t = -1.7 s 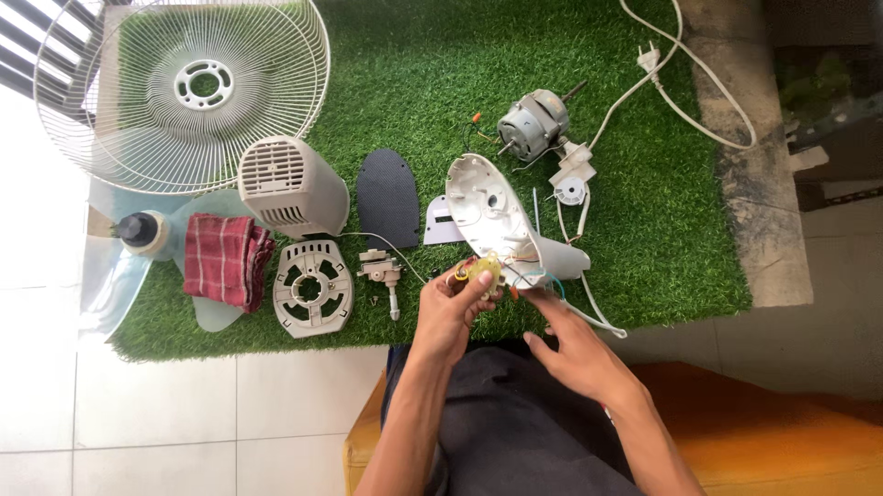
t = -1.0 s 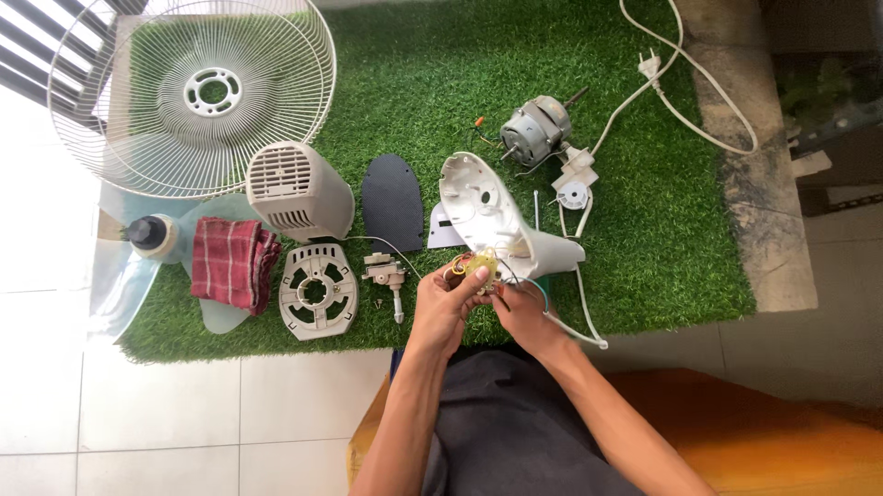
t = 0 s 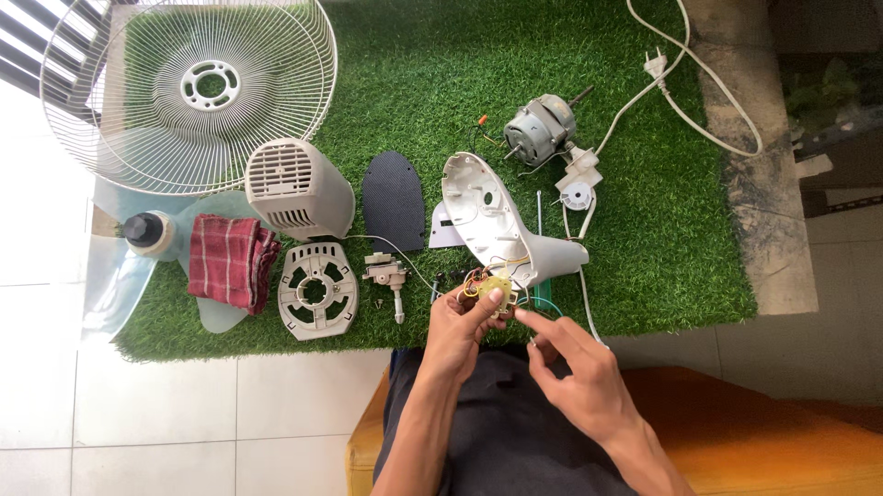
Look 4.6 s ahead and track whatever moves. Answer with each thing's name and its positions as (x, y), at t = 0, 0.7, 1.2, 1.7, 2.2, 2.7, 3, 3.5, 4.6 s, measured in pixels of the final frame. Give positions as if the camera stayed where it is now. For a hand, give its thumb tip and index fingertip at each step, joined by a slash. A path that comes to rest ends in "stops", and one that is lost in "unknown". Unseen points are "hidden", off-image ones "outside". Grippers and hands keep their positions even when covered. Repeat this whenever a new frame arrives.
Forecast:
yellow rotary switch with wires: (495, 291) (498, 297) (501, 300) (497, 299) (502, 299) (502, 299) (509, 310) (513, 315) (518, 316)
left hand: (496, 292)/(502, 285) (505, 297)/(506, 294) (504, 303)/(506, 299) (497, 300)/(502, 298) (505, 303)/(506, 299) (506, 304)/(507, 300) (514, 313)/(507, 304) (522, 321)/(511, 309) (527, 323)/(514, 315)
right hand: (532, 353)/(523, 313) (548, 345)/(517, 304) (542, 343)/(514, 305) (545, 338)/(515, 306) (543, 335)/(519, 307) (543, 327)/(540, 304) (541, 326)/(536, 312) (536, 319)/(541, 312) (538, 326)/(540, 310)

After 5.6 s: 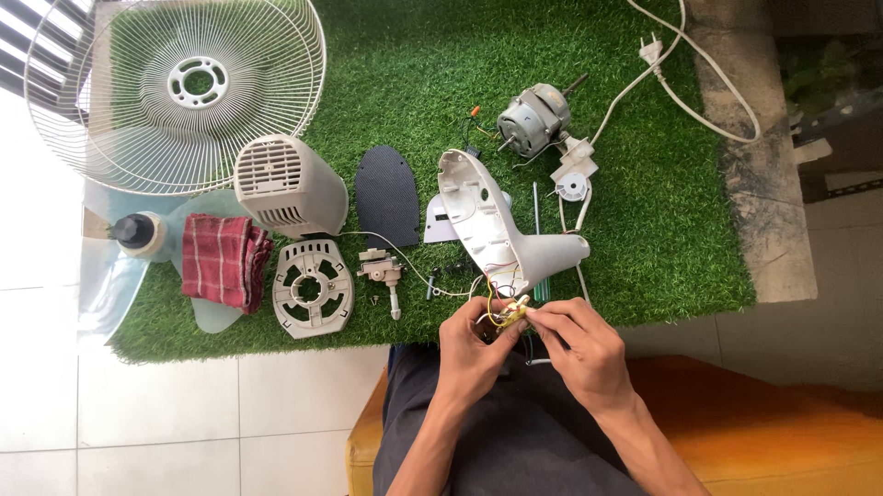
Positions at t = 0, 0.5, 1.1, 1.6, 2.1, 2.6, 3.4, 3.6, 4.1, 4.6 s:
yellow rotary switch with wires: (513, 313) (516, 315) (505, 312) (498, 304) stops
green-handled screwdriver: (539, 281) (539, 281) (541, 280) (570, 290) (591, 365) (587, 363) (587, 368) (585, 368) stops
left hand: (522, 322)/(513, 308) (523, 327)/(509, 311) (508, 318)/(501, 307) (503, 313)/(494, 302) stops
right hand: (534, 325)/(532, 308) (532, 324)/(534, 316) (541, 291)/(556, 278) (583, 310)/(581, 308) (618, 396)/(612, 374) (607, 396)/(603, 374) (602, 394)/(602, 380) (598, 399)/(606, 369) (593, 398)/(602, 369) (589, 394)/(591, 373)

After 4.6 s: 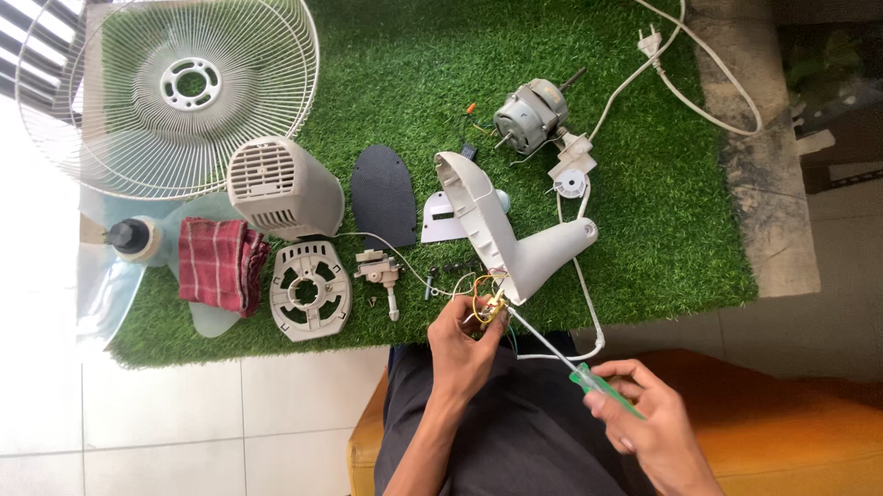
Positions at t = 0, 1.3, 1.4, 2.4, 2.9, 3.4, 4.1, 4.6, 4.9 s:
green-handled screwdriver: (579, 373) (590, 371) (588, 372) (592, 369) (593, 366) (592, 351) (587, 348) (586, 351) (584, 354)
right hand: (590, 397)/(592, 375) (598, 395)/(606, 374) (597, 394)/(604, 368) (600, 394)/(608, 367) (611, 393)/(615, 351) (623, 370)/(628, 347) (624, 371)/(632, 341) (620, 377)/(631, 353) (616, 378)/(629, 346)

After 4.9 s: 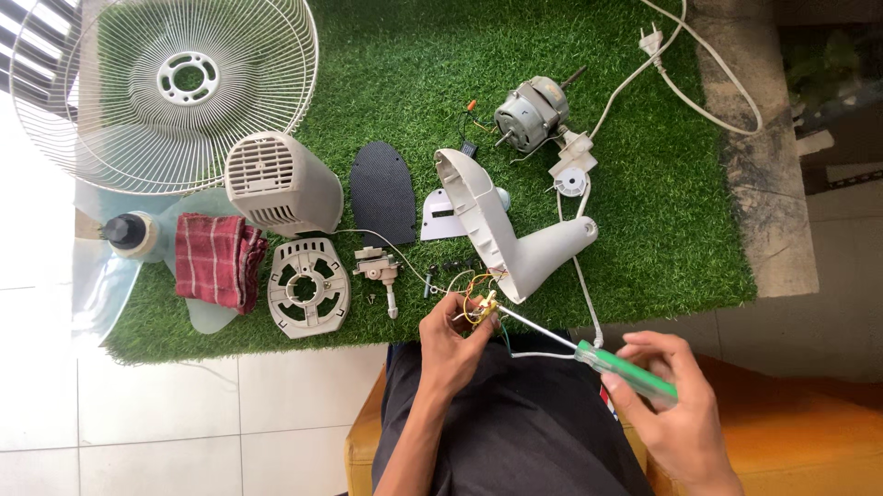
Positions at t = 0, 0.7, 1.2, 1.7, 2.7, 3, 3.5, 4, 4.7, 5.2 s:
yellow rotary switch with wires: (487, 304) (487, 304) (489, 306) (490, 306) (491, 309) (486, 308) (484, 306) (487, 307) (505, 315) (523, 311)
green-handled screwdriver: (584, 351) (584, 347) (585, 349) (588, 350) (590, 354) (617, 340) (608, 338) (583, 302) (570, 279) (593, 302)
left hand: (494, 314)/(484, 312) (494, 314)/(483, 313) (496, 316)/(481, 316) (497, 315)/(484, 313) (500, 317)/(490, 309) (490, 310)/(487, 296) (491, 309)/(486, 291) (492, 311)/(491, 303) (512, 324)/(487, 296) (515, 323)/(498, 288)
right hand: (616, 375)/(628, 343) (616, 378)/(634, 341) (618, 368)/(629, 339) (617, 375)/(632, 339) (629, 365)/(629, 349) (659, 362)/(651, 345) (639, 372)/(635, 341) (549, 342)/(555, 318) (525, 314)/(542, 291) (543, 316)/(558, 304)

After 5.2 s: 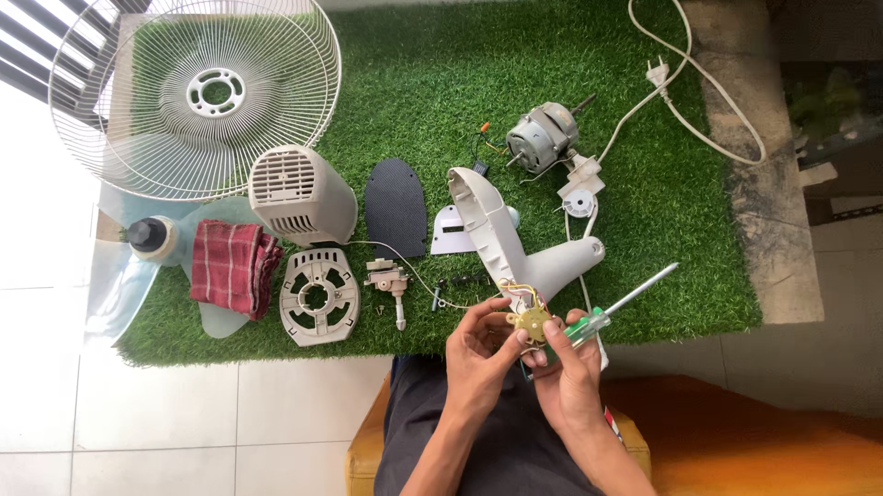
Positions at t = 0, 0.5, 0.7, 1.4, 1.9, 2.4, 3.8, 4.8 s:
green-handled screwdriver: (602, 317) (611, 321) (607, 318) (601, 305) (605, 312) (607, 314) (602, 314) (580, 299)
left hand: (524, 335)/(509, 301) (524, 340)/(515, 320) (521, 341)/(513, 321) (522, 341)/(515, 327) (526, 342)/(511, 310) (526, 334)/(514, 310) (521, 332)/(518, 316) (522, 337)/(521, 320)
right hand: (552, 329)/(567, 318) (552, 334)/(573, 322) (546, 337)/(571, 321) (543, 333)/(560, 307) (543, 334)/(563, 312) (541, 334)/(562, 315) (539, 331)/(561, 318) (538, 329)/(533, 316)

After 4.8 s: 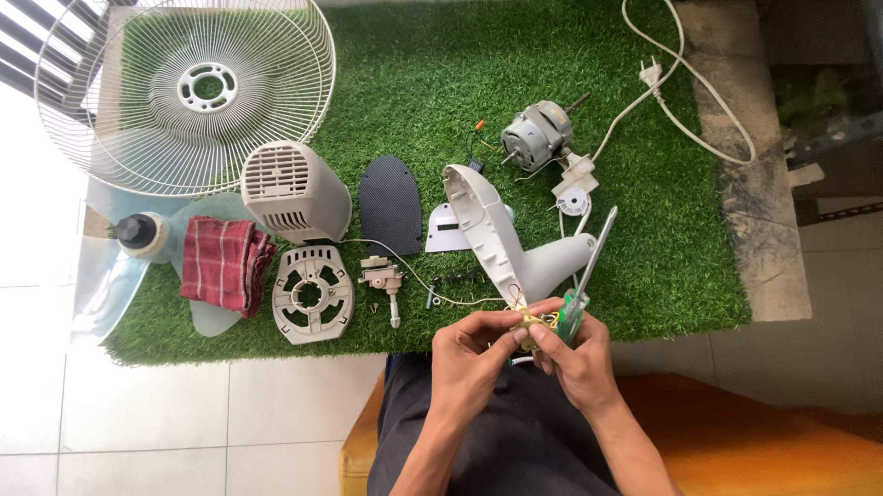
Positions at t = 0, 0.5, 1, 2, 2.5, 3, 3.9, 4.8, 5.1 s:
yellow rotary switch with wires: (534, 327) (543, 322) (537, 325) (497, 331) (456, 319) (439, 309) (454, 312) (486, 315) (491, 315)
green-handled screwdriver: (578, 298) (593, 297) (595, 301) (592, 302) (529, 314) (524, 319) (512, 296) (541, 308) (544, 307)
left hand: (520, 335)/(519, 318) (529, 328)/(529, 311) (529, 328)/(529, 310) (485, 328)/(476, 307) (446, 318)/(433, 311) (431, 311)/(413, 315) (444, 312)/(428, 324) (485, 325)/(479, 321) (492, 323)/(480, 327)
right hand: (536, 327)/(530, 314) (546, 325)/(541, 312) (542, 327)/(536, 317) (546, 330)/(543, 319) (515, 343)/(506, 309) (498, 324)/(496, 319) (491, 318)/(490, 315) (501, 328)/(498, 320) (502, 326)/(501, 319)

